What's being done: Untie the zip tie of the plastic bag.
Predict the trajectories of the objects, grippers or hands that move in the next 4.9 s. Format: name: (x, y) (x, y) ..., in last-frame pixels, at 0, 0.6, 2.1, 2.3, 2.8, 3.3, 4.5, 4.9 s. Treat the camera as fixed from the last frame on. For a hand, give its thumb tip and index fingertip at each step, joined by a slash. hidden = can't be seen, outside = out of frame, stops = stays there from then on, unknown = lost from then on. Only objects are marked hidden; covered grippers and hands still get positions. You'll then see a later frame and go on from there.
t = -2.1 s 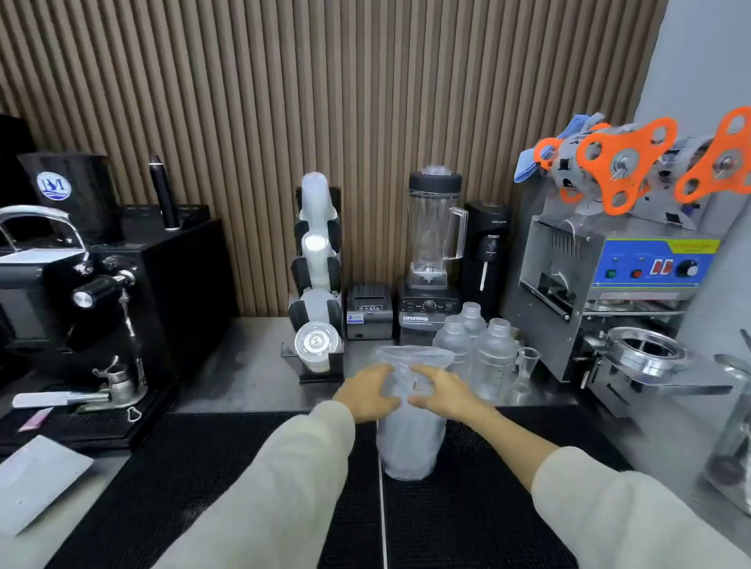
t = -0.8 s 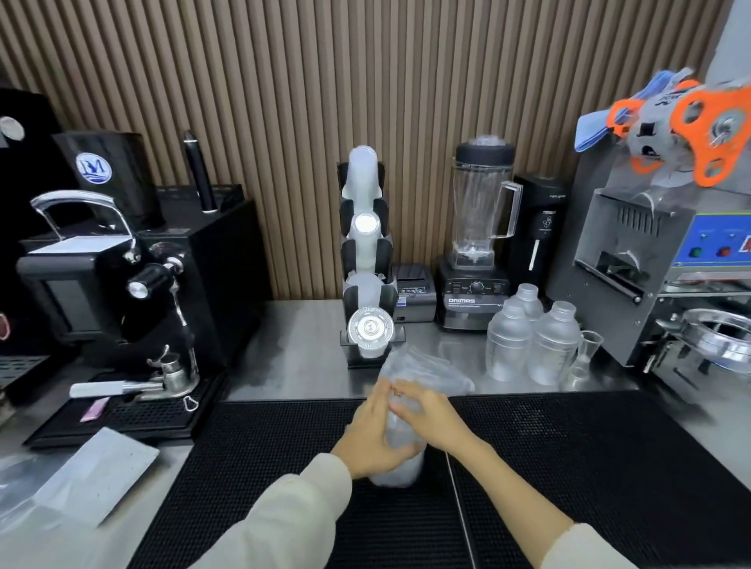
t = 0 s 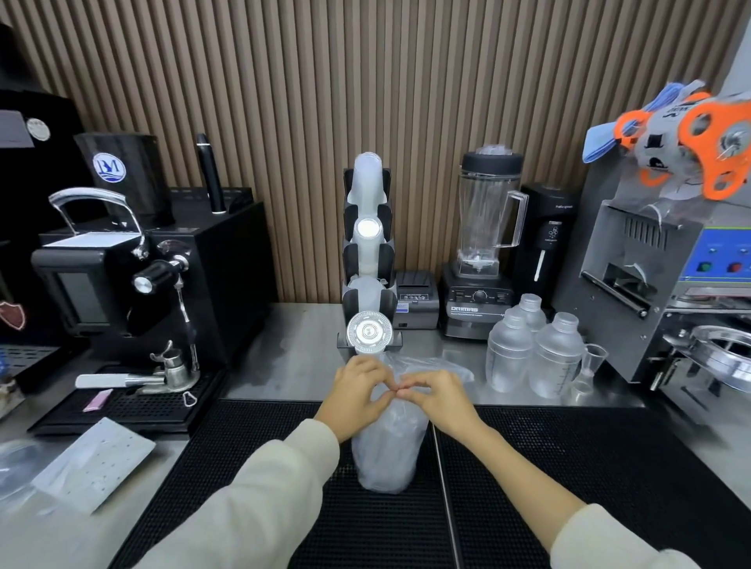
translucent plastic bag of cups: (390, 434) (390, 432) (389, 431) (390, 433) (388, 430) (386, 431) (391, 414) (388, 418)
gold twist tie: (395, 389) (399, 391) (397, 382) (401, 379) (386, 386) (395, 392) (432, 369) (424, 363)
left hand: (398, 391)/(395, 390) (394, 395)/(399, 394) (392, 390)/(400, 382) (399, 398)/(407, 394) (393, 386)/(400, 373) (400, 398)/(395, 392) (383, 381)/(397, 386) (388, 390)/(412, 353)
right hand: (395, 392)/(390, 386) (398, 380)/(399, 385) (401, 380)/(394, 380) (401, 376)/(396, 379) (387, 392)/(392, 374) (397, 402)/(399, 376) (438, 368)/(441, 362) (429, 360)/(424, 339)

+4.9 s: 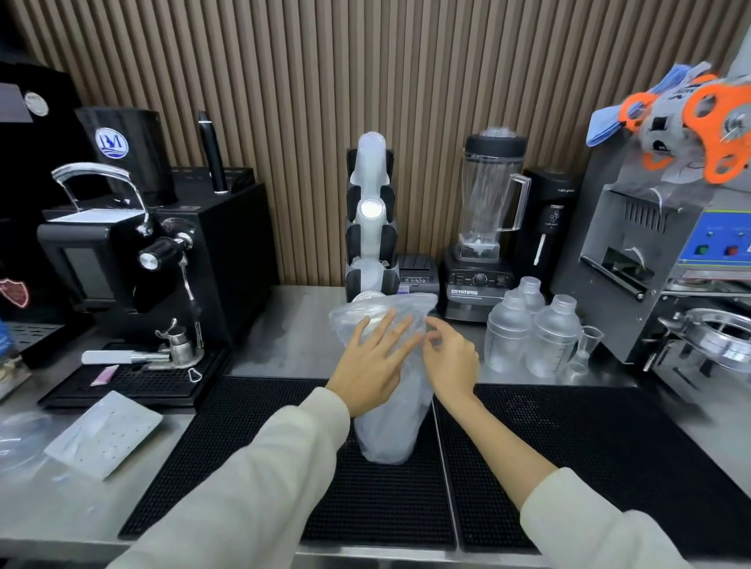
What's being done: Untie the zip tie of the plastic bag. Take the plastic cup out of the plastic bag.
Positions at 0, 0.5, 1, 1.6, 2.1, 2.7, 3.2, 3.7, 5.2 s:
translucent plastic bag of cups: (391, 391) (394, 395) (395, 386) (393, 380) (397, 377) (390, 385) (391, 402) (394, 409) (394, 414)
gold twist tie: (427, 337) (447, 436) stops
left hand: (391, 365)/(415, 329) (385, 385)/(404, 349) (374, 359)/(403, 337) (386, 271)/(360, 263) (370, 319)/(370, 291) (354, 323)/(375, 306) (378, 364)/(359, 319) (385, 392)/(387, 368) (379, 373)/(386, 366)
right hand: (431, 337)/(426, 316) (469, 439)/(455, 438) (414, 312)/(402, 297) (409, 263)/(415, 281) (416, 299)/(412, 262) (423, 339)/(408, 311) (413, 380)/(387, 355) (412, 366)/(409, 371) (410, 372)/(408, 385)

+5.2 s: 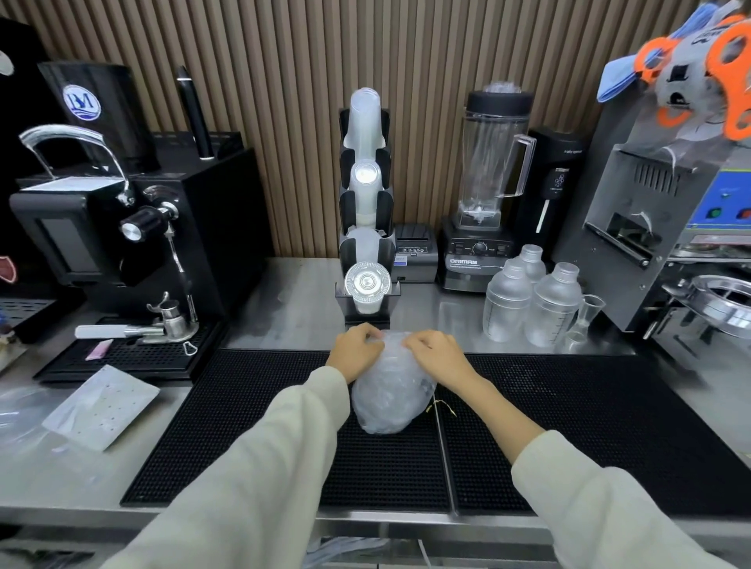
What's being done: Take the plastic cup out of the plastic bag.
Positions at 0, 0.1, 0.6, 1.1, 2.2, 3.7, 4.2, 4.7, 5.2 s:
translucent plastic bag of cups: (391, 385) (392, 386) (395, 382) (391, 389) (384, 388) (384, 393) (384, 400) (380, 391) (382, 397)
left hand: (375, 345)/(382, 337) (362, 346)/(377, 333) (387, 345)/(383, 332) (375, 378)/(396, 354) (410, 372)/(377, 323) (399, 403)/(369, 343) (390, 427)/(362, 374) (396, 402)/(347, 329) (399, 395)/(374, 332)
right hand: (406, 343)/(404, 356) (392, 353)/(403, 352) (439, 358)/(399, 349) (410, 358)/(389, 345) (413, 363)/(396, 336) (374, 369)/(393, 339) (374, 405)/(401, 357) (382, 393)/(409, 312) (378, 383)/(385, 330)

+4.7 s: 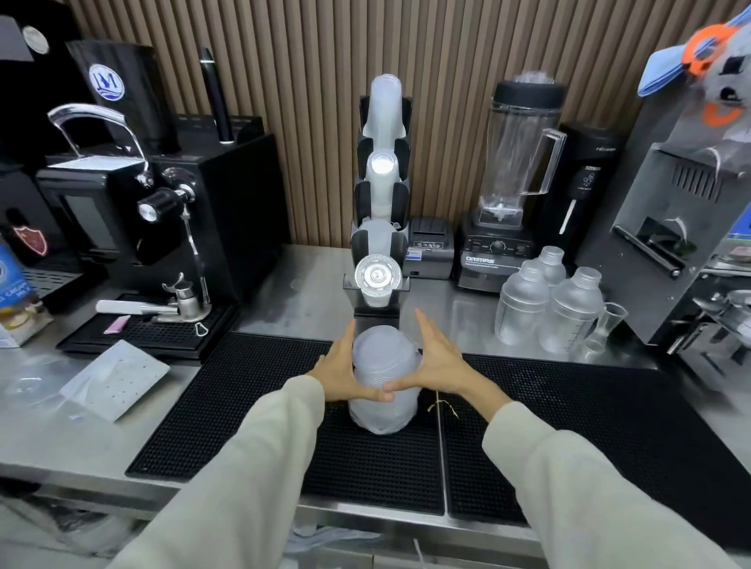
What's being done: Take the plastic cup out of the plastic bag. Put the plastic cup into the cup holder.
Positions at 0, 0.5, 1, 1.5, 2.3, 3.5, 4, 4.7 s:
frosted plastic cup: hidden (388, 354) (383, 358) (384, 341) (389, 203) (373, 240) (372, 238) (375, 228)
left hand: (395, 399)/(352, 322) (399, 392)/(380, 326) (396, 395)/(380, 340) (398, 394)/(374, 343) (374, 239)/(357, 200) (377, 252)/(357, 207) stops
right hand: (382, 388)/(416, 308) (379, 378)/(390, 325) (381, 385)/(385, 333) (381, 365)/(384, 319) (380, 227)/(391, 180) (384, 251)/(358, 220) (374, 243)/(351, 205) (374, 242)/(370, 216)

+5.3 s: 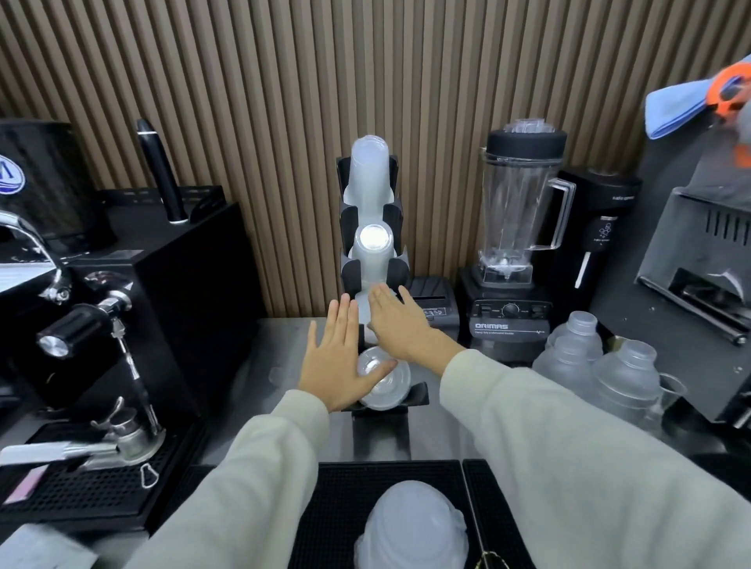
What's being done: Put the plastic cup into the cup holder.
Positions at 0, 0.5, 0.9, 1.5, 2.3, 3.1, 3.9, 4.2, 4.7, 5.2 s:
translucent plastic bag of cups: (412, 531) (412, 531) (402, 529) (408, 531) (411, 531) (412, 531) (417, 522) (414, 510) stops
frosted plastic cup: hidden hidden (403, 527) (398, 520) (398, 521) (403, 519) (444, 445) (414, 387) (372, 295) (363, 308)
left hand: (393, 357)/(352, 299) (424, 557)/(392, 460) outside/(377, 490) outside/(366, 493) outside/(382, 499) outside/(398, 506) outside/(407, 510) (441, 555)/(387, 450) (369, 348)/(337, 302) (382, 343)/(345, 287)
right hand: (374, 326)/(371, 287) (411, 540)/(404, 458) outside/(412, 470) outside/(404, 486) outside/(409, 488) (392, 568)/(410, 491) (437, 441)/(423, 431) (390, 399)/(405, 383) (376, 326)/(377, 266) (371, 328)/(351, 279)

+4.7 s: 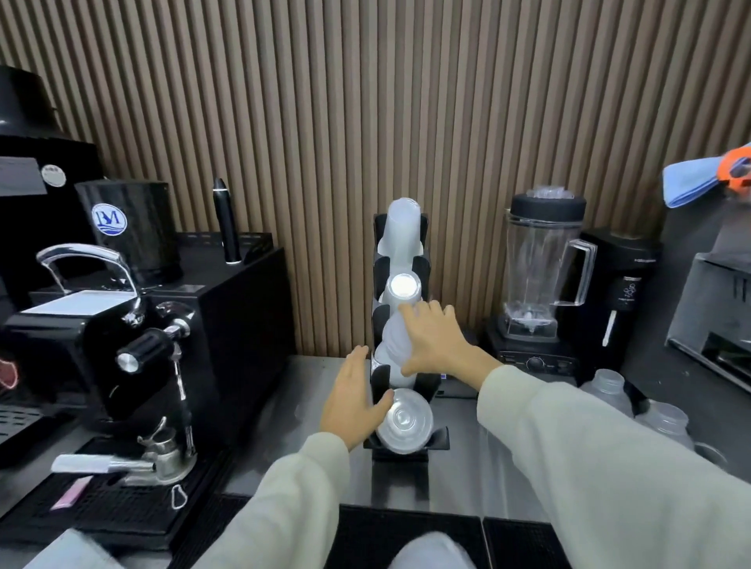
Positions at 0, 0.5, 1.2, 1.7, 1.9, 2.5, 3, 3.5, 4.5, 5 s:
translucent plastic bag of cups: (432, 554) (432, 554) (432, 554) (432, 554) (432, 554) (432, 554) (432, 554) (432, 554) outside outside
frosted plastic cup: (399, 337) (388, 349) (386, 351) (388, 351) (388, 350) (391, 349) (398, 351) stops
left hand: (393, 387)/(366, 342) (406, 384)/(374, 328) (403, 376)/(383, 335) (404, 379)/(389, 338) (404, 372)/(375, 327) (397, 373)/(374, 320) (401, 390)/(377, 338) outside/(403, 523) outside/(389, 524) outside/(396, 528)
right hand: (401, 367)/(405, 311) (395, 369)/(380, 321) (395, 367)/(385, 325) (399, 372)/(388, 319) (393, 368)/(387, 313) (389, 366)/(386, 317) (402, 367)/(410, 318) (414, 562)/(418, 509) outside/(456, 512) outside/(455, 512)

